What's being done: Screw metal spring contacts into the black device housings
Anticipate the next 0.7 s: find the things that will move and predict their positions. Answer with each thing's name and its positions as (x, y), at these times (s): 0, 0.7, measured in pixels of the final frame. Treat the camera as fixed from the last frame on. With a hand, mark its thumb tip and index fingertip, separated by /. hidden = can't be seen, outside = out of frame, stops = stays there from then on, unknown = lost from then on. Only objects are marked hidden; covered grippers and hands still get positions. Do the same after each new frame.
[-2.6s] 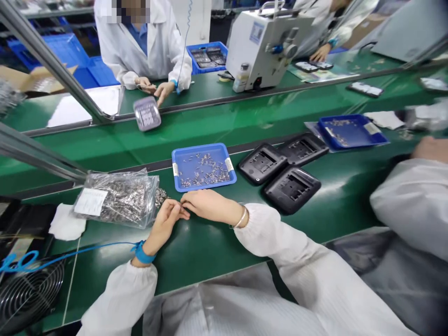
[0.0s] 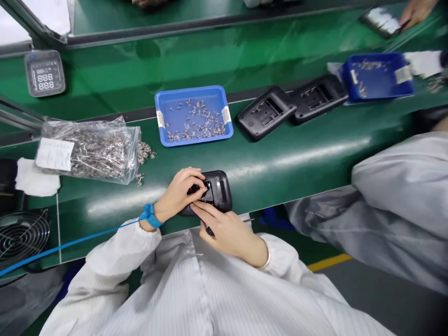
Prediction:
left hand: (204, 190)/(204, 190) (203, 185)/(206, 175)

